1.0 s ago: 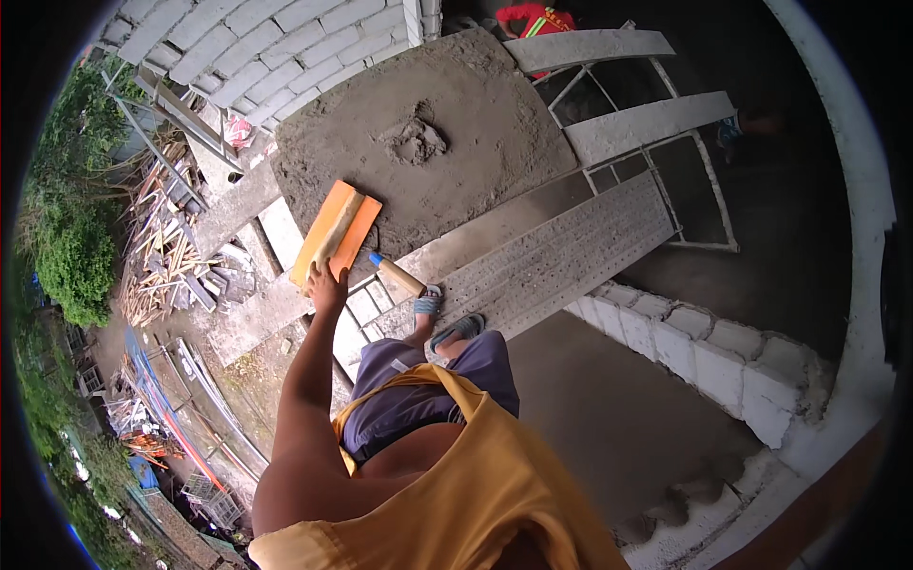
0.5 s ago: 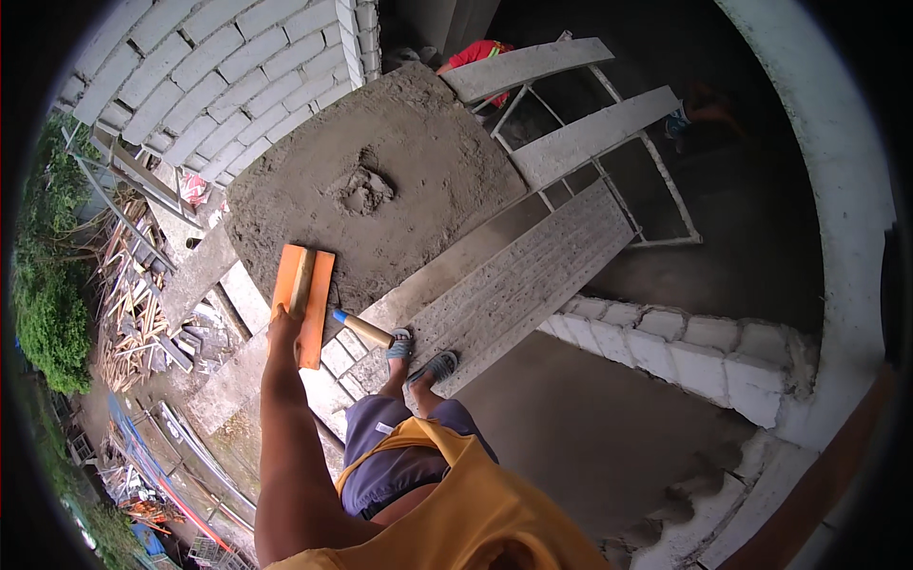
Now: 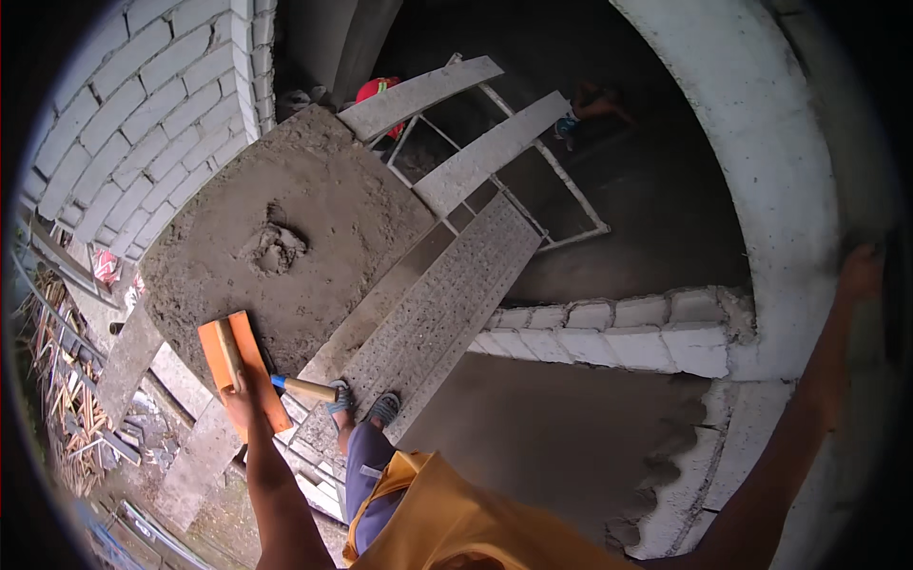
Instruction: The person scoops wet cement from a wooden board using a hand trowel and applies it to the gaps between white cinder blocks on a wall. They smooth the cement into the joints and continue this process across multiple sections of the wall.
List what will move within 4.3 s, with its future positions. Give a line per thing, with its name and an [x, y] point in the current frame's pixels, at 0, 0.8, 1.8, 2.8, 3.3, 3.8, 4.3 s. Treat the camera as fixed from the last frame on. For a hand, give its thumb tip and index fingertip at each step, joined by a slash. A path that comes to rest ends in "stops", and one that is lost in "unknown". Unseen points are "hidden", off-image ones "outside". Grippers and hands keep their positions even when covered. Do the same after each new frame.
left hand: [238, 374]/[230, 389] [231, 372]/[229, 392] [262, 340]/[250, 357] [238, 373]/[234, 392] stops

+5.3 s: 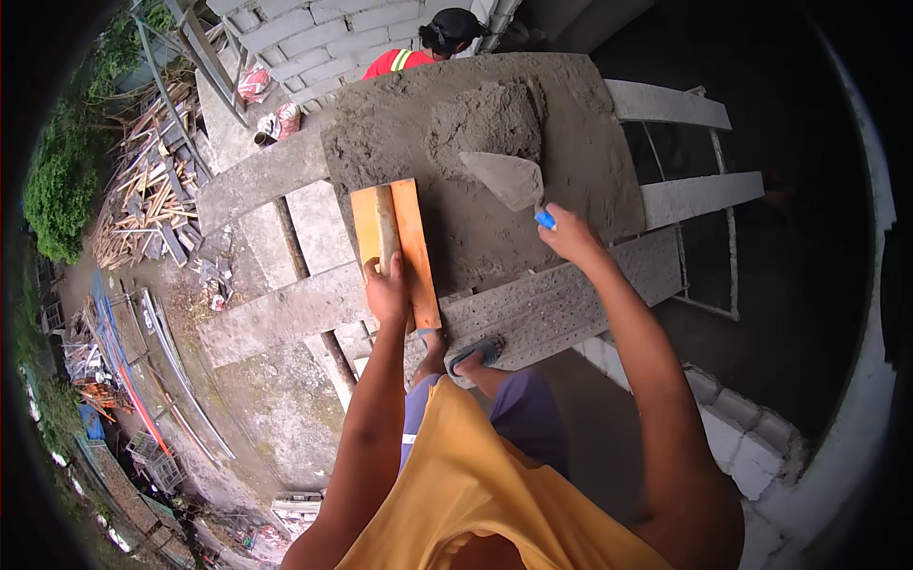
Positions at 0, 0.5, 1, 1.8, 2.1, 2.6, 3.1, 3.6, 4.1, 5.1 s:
hand trowel with blue and wooden handle: [531, 202] [520, 119] [577, 95] [581, 155] [557, 158] [551, 255] [544, 196] [578, 245] [547, 244] [550, 232]
right hand: [541, 227]/[551, 220] [535, 140]/[537, 133] [589, 115]/[593, 107] [600, 177]/[600, 166] [566, 187]/[571, 180] [543, 266]/[547, 269] [536, 220]/[547, 215] [567, 266]/[573, 268] [549, 275]/[557, 268] [539, 262]/[552, 258]

